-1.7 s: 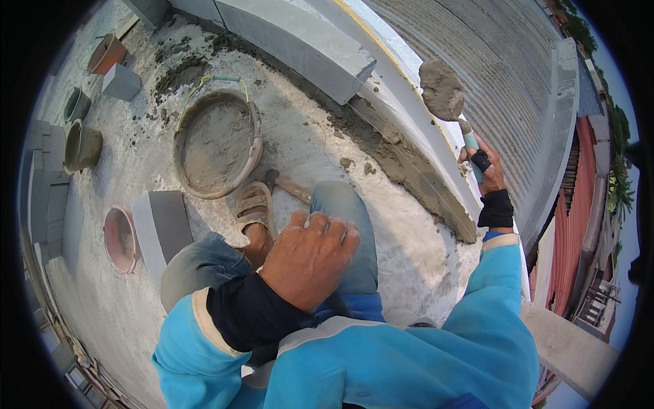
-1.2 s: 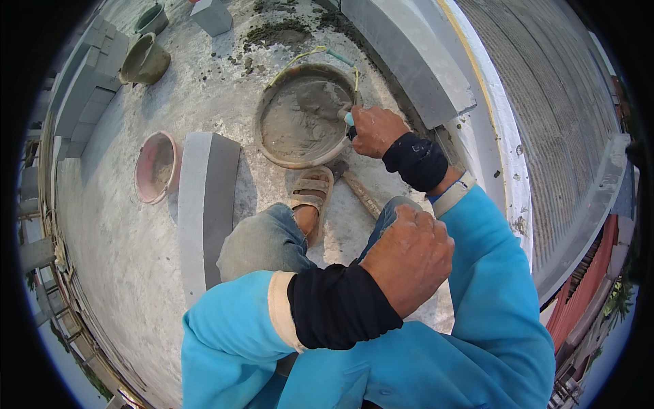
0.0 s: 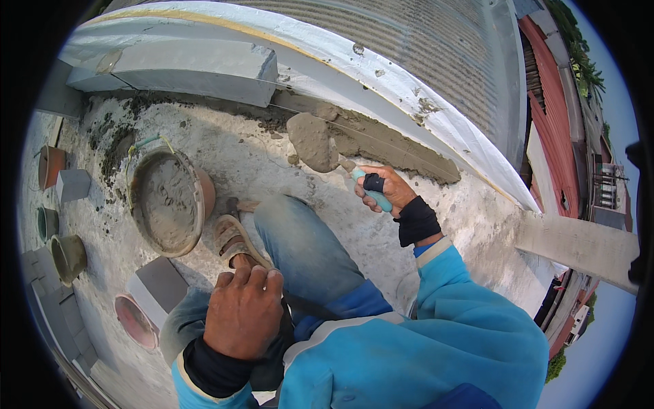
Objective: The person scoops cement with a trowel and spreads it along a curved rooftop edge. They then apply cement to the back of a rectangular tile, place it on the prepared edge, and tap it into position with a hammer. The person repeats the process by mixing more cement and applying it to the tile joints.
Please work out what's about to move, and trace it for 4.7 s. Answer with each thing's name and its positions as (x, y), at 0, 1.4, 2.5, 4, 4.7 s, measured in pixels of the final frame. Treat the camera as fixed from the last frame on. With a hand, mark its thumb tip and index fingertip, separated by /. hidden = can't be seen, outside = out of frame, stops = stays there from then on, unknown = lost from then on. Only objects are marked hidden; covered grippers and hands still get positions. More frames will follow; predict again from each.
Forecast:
trowel with light blue handle: (321, 150) (401, 152) (380, 136) (268, 149) (406, 145)
left hand: (269, 294)/(267, 286) (286, 268)/(285, 260) (307, 275)/(301, 263) (256, 290)/(256, 279) (279, 267)/(276, 260)
right hand: (362, 177)/(354, 179) (421, 180)/(419, 160) (400, 157)/(387, 153) (332, 174)/(317, 178) (430, 174)/(425, 154)

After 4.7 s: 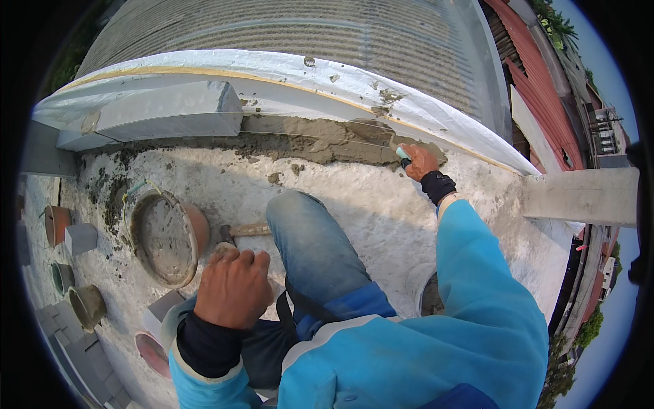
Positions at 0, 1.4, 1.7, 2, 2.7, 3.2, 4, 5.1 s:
trowel with light blue handle: (380, 139) (375, 152) (213, 175) (155, 242) (216, 189) (407, 139) (413, 151) (387, 157)
left hand: (258, 278)/(254, 272) (266, 285)/(261, 277) (284, 285)/(274, 282) (282, 295)/(273, 296) (261, 296)/(256, 291) (267, 291)/(264, 288) (275, 284)/(258, 278) (281, 286)/(273, 277)
right hand: (412, 162)/(402, 144) (396, 177)/(389, 174) (262, 187)/(258, 181) (176, 247)/(175, 237) (273, 188)/(266, 194) (425, 164)/(422, 157) (435, 180)/(428, 158) (408, 182)/(398, 181)

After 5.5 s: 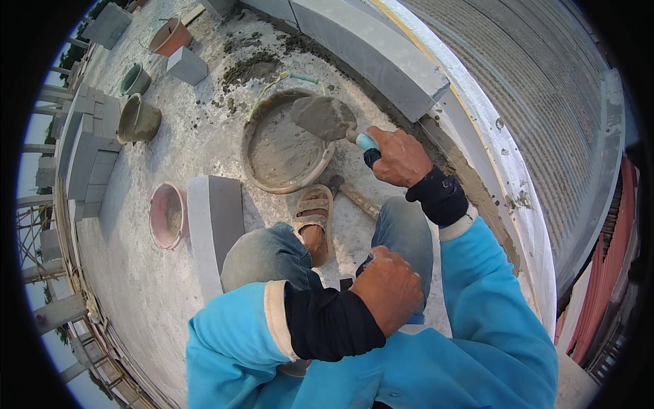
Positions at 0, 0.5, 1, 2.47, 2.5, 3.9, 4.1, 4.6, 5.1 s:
trowel with light blue handle: (333, 123) (295, 128) (354, 128) (512, 264) (512, 263) (508, 257) (516, 268) (473, 183) (434, 144)
left hand: (399, 293)/(390, 286) (392, 289)/(384, 282) (373, 283)/(374, 274) (387, 268)/(382, 252) (387, 268)/(382, 252) (381, 270)/(375, 254) (386, 271)/(382, 260) (383, 272)/(383, 264) (403, 304)/(392, 295)
right hand: (373, 160)/(371, 142) (330, 144)/(325, 143) (391, 175)/(372, 170) (509, 294)/(516, 279) (509, 294)/(516, 278) (504, 290)/(512, 272) (505, 299)/(516, 284) (476, 226)/(483, 207) (444, 191)/(445, 175)

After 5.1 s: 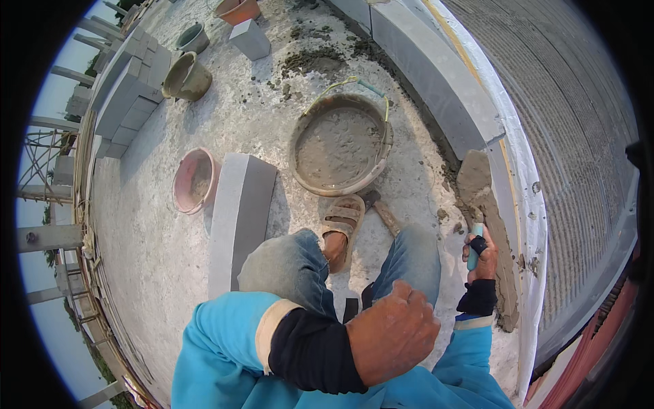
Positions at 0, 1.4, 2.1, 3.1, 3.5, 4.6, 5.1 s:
trowel with light blue handle: (474, 188) (346, 134) (344, 121) (339, 145) (345, 148) (347, 148) (273, 108)
long gray concrete block: (239, 215) (239, 215) (239, 215) (239, 215) (239, 215) (233, 211) (190, 178)
left hand: (415, 334)/(408, 325) (252, 191)/(219, 177) (253, 189)/(221, 175) (253, 187)/(222, 175) (252, 188)/(221, 174) (236, 233)/(201, 203) (197, 236)/(150, 202)
right hand: (471, 235)/(475, 220) (376, 157)/(377, 147) (364, 127)/(371, 126) (359, 174)/(366, 164) (374, 180)/(375, 182) (373, 189)/(366, 192) (263, 181)/(284, 173)

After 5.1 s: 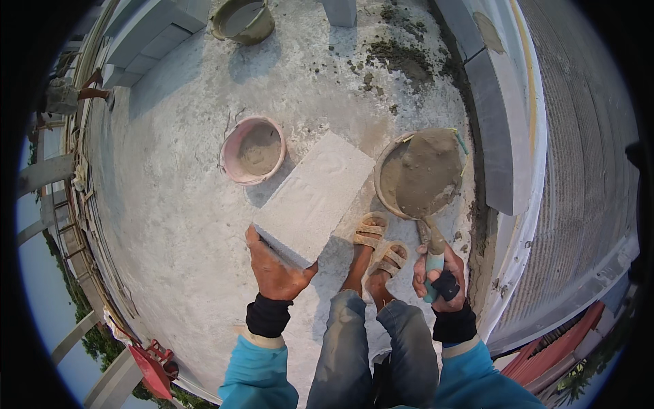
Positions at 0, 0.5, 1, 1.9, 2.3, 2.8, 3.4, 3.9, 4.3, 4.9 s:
trowel with light blue handle: (427, 189) (344, 248) (318, 240) (451, 202) (376, 203) (361, 212) (423, 195) (423, 189) (284, 224) (416, 189)
long gray concrete block: (312, 202) (311, 192) (287, 217) (306, 213) (321, 198) (296, 225) (266, 232) (250, 213) (256, 187) (264, 208)
left hand: (313, 257)/(259, 220) (316, 251)/(257, 218) (294, 281)/(238, 252) (303, 268)/(250, 235) (316, 253)/(268, 211) (289, 278)/(246, 237) (267, 286)/(237, 253) (268, 258)/(209, 247) (273, 231)/(211, 221) (276, 249)/(213, 238)
right hand: (429, 272)/(422, 247) (383, 295)/(380, 266) (392, 280)/(383, 290) (455, 247)/(451, 240) (402, 271)/(412, 245) (440, 234)/(421, 210) (441, 249)/(442, 225) (415, 248)/(426, 230) (349, 276)/(330, 244) (404, 231)/(415, 220)

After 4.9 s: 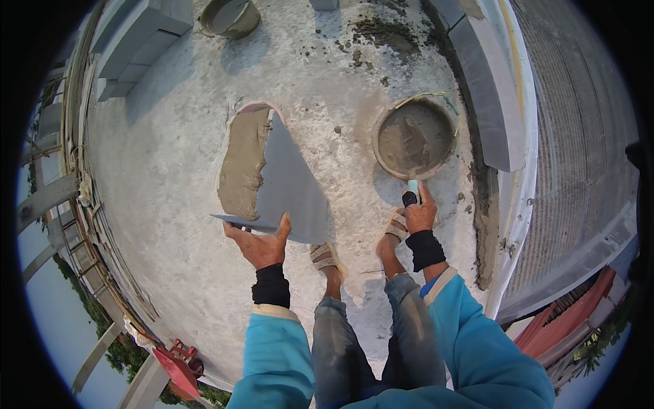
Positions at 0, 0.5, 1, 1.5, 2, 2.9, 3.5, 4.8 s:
long gray concrete block: (273, 179) (276, 200) (276, 191) (278, 201) (288, 202) (446, 310) (536, 278) (506, 232)
left hand: (287, 216)/(228, 213) (276, 208)/(228, 222) (267, 192)/(221, 198) (247, 247)/(265, 225) (244, 205)/(277, 189) (406, 345)/(456, 320) (535, 263)/(554, 274) (496, 207)/(513, 213)
right hand: (406, 190)/(415, 180) (306, 247)/(311, 212) (274, 226)/(292, 211) (272, 226)/(290, 208) (277, 223)/(297, 199) (419, 318)/(460, 312) (509, 326)/(533, 313) (497, 276)/(514, 258)

